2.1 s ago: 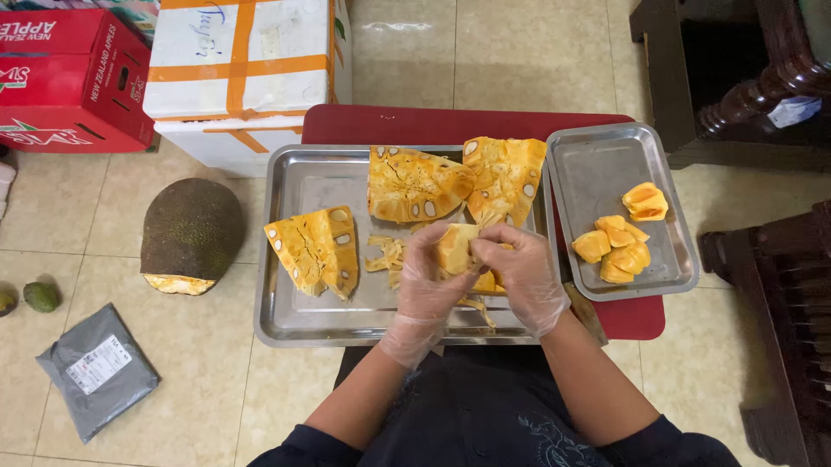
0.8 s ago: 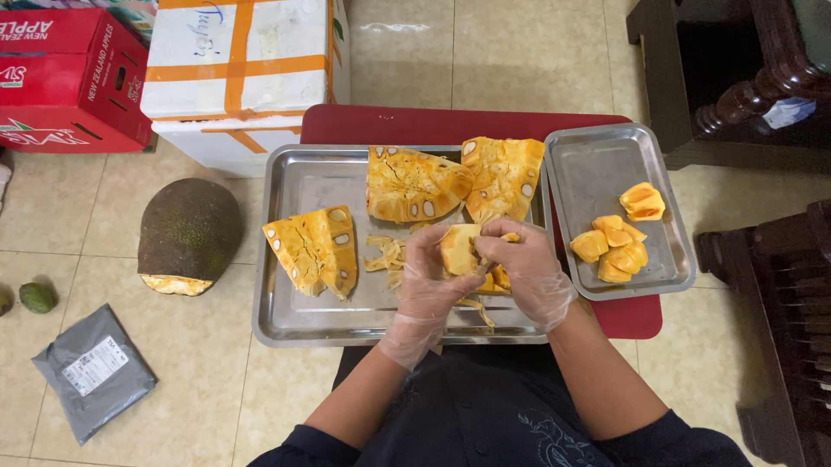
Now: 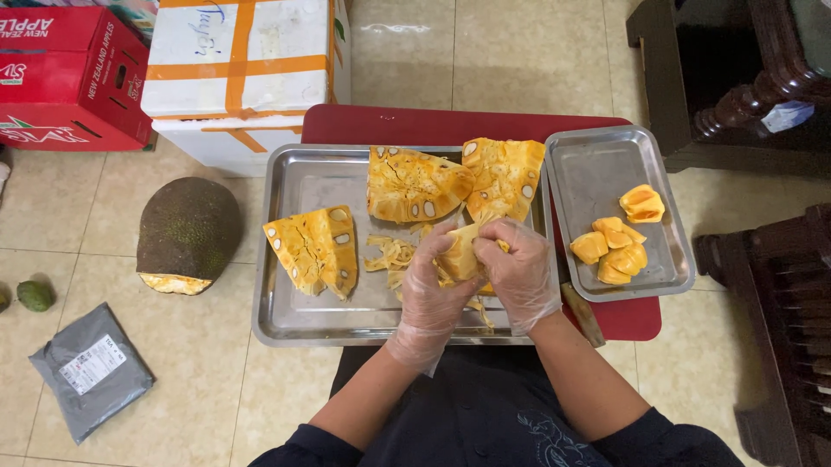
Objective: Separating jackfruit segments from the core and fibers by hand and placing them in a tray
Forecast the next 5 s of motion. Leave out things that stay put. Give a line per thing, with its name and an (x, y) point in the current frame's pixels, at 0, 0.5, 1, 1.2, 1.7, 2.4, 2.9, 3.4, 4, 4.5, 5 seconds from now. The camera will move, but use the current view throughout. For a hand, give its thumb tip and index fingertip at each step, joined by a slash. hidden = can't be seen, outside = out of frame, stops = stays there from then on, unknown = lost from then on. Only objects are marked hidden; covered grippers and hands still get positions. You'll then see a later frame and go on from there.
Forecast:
yellow jackfruit pod: (460, 252) (458, 247) (431, 241) (409, 236) (432, 240) (438, 249) (429, 272) (416, 265) (405, 255) (420, 256) (420, 250)
left hand: (492, 274)/(451, 239) (484, 269)/(445, 232) (408, 233)/(433, 225) (379, 230)/(412, 219) (405, 232)/(439, 226) (415, 233)/(442, 235) (415, 244)/(441, 236) (403, 256)/(426, 223) (391, 246)/(408, 239) (403, 242)/(421, 233) (403, 236)/(407, 212)
right hand: (476, 238)/(479, 247) (473, 241)/(478, 249) (480, 247)/(478, 257) (489, 240)/(490, 238) (448, 243)/(443, 238) (463, 238)/(464, 242) (475, 234)/(469, 231) (480, 237)/(474, 229) (497, 221)/(497, 214) (437, 251)/(446, 253) (443, 258)/(459, 248)

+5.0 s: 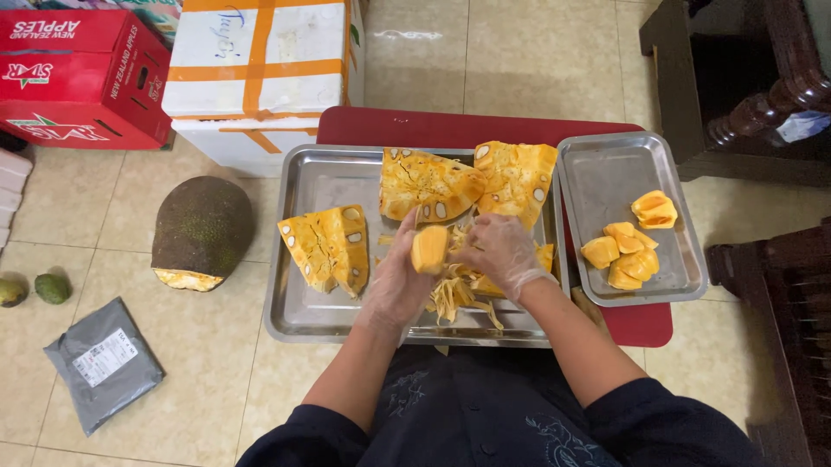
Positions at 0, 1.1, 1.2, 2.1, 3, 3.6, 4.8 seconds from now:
yellow jackfruit pod: (430, 249) (439, 247) (440, 247) (442, 253) (438, 235) (413, 240) (655, 228)
left hand: (414, 235)/(417, 212) (428, 257)/(432, 220) (428, 256)/(432, 219) (437, 278)/(415, 209) (435, 242)/(406, 215) (403, 242)/(385, 212) (395, 238)/(382, 224)
right hand: (452, 258)/(468, 249) (470, 246)/(467, 223) (481, 241)/(479, 223) (482, 234)/(478, 229) (499, 262)/(489, 252) (431, 266)/(439, 245) (642, 201)/(651, 196)

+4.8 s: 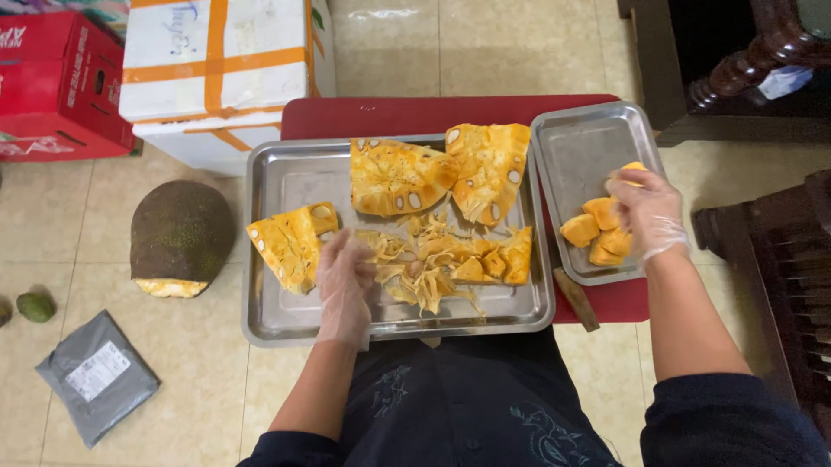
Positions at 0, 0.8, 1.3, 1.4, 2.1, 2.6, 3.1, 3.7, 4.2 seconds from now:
jackfruit chunk with stringy fibers: (448, 246) (448, 246) (448, 246) (439, 243) (437, 231) (422, 224) stops
left hand: (360, 242)/(347, 228) (428, 303)/(403, 266) (384, 283)/(361, 237) (383, 272)/(356, 234) (439, 257)/(402, 232) (400, 222)/(397, 210) (404, 225)/(391, 206) (413, 239)/(390, 195) (420, 252)/(392, 197)
right hand: (609, 180)/(618, 175) (409, 283)/(415, 284) (447, 250)/(440, 226) (434, 255)/(439, 241) (445, 251)/(447, 223) (459, 238)/(472, 188) (437, 239)/(439, 232) (456, 232)/(456, 211) (449, 245)/(448, 206)

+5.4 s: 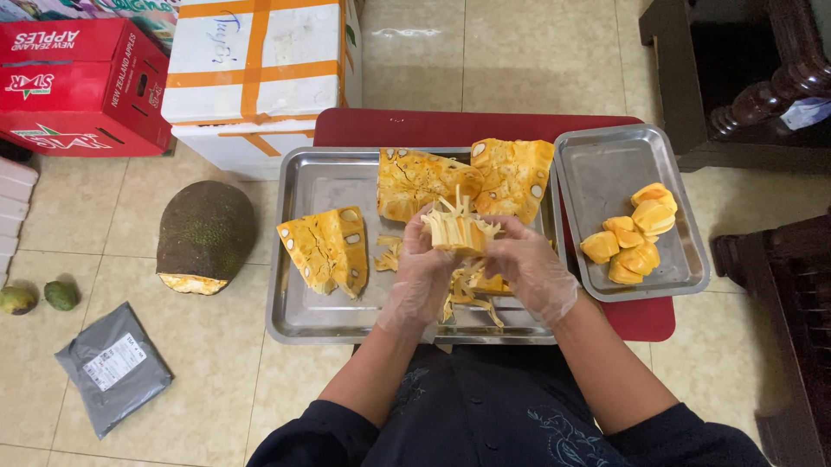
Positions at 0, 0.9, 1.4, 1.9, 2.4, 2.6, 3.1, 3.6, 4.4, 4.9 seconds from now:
jackfruit chunk with stringy fibers: (458, 231) (452, 241) (451, 247) (442, 261) (434, 254) (439, 259) (444, 260) (447, 259) (449, 260) (440, 251)
left hand: (460, 253)/(439, 204) (424, 235)/(442, 230) (423, 244)/(451, 230) (426, 243)/(444, 238) (418, 239)/(436, 238) (430, 244)/(442, 243) (439, 246)/(445, 240) (444, 245)/(445, 232) (441, 247)/(438, 229) (422, 238)/(441, 228)
right hand: (484, 251)/(479, 220) (482, 255)/(468, 231) (475, 246)/(475, 237) (488, 228)/(484, 225) (461, 240)/(461, 238) (448, 256)/(446, 251) (457, 253)/(456, 257) (460, 255)/(455, 252) (467, 252)/(460, 246) (471, 243)/(471, 238)

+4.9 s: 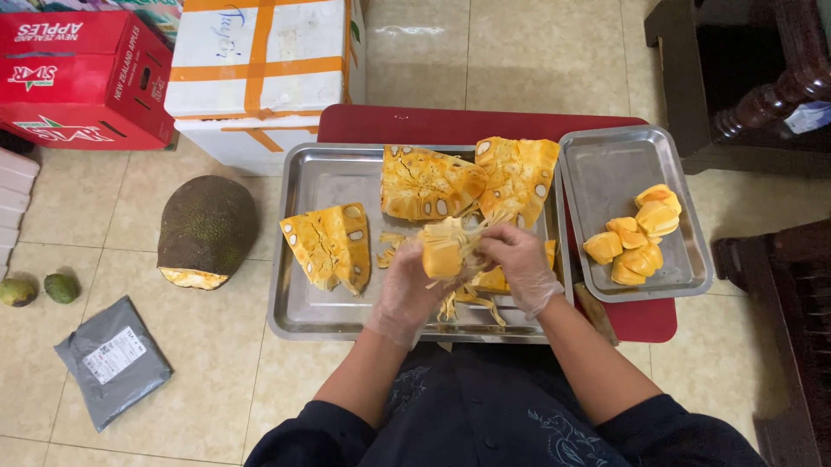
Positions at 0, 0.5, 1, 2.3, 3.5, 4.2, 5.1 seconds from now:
jackfruit chunk with stringy fibers: (444, 250) (435, 245) (454, 251) (448, 257) (461, 261) (462, 262) (448, 252)
left hand: (427, 237)/(446, 227) (415, 235)/(430, 226) (442, 248)/(446, 221) (450, 260)/(453, 234) (467, 286)/(457, 236) (472, 285)/(472, 237) (438, 266)/(454, 222)
right hand: (475, 243)/(475, 238) (495, 222)/(502, 199) (462, 258)/(466, 215) (463, 255)/(458, 239) (476, 258)/(470, 239) (477, 260)/(468, 237) (515, 230)/(520, 208)

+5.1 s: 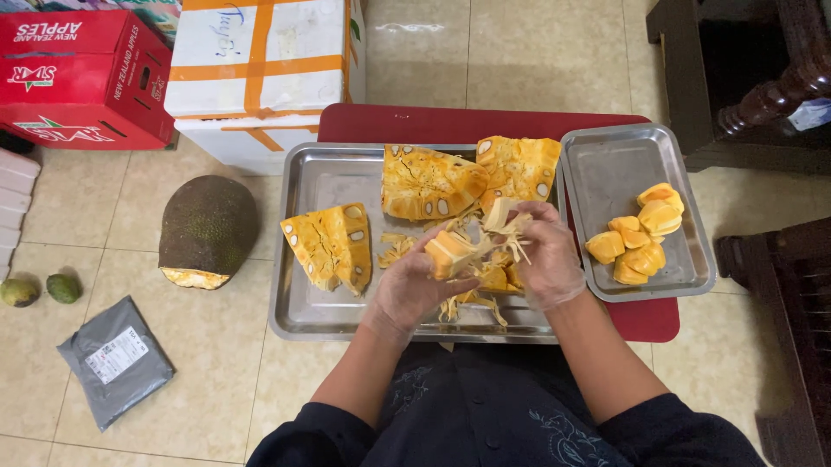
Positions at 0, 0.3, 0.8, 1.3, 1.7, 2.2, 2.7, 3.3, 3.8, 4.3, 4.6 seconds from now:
jackfruit chunk with stringy fibers: (449, 252) (444, 242) (451, 242) (458, 241) (461, 240) (458, 239) (461, 242) (470, 243) (455, 244) (438, 235) (448, 232)
left hand: (439, 266)/(455, 221) (445, 258)/(441, 215) (470, 257)/(434, 206) (463, 262)/(436, 202) (460, 260)/(448, 208) (463, 256)/(433, 205) (461, 258)/(440, 206) (463, 259)/(469, 222) (457, 264)/(443, 220) (431, 247)/(434, 207) (441, 246)/(436, 210)
right hand: (517, 229)/(522, 208) (483, 240)/(475, 221) (465, 247)/(468, 246) (468, 248)/(474, 245) (475, 244)/(475, 248) (462, 246)/(472, 242) (470, 247)/(475, 249) (477, 247)/(482, 251) (490, 248)/(489, 245) (490, 240)/(492, 223) (471, 240)/(468, 223)

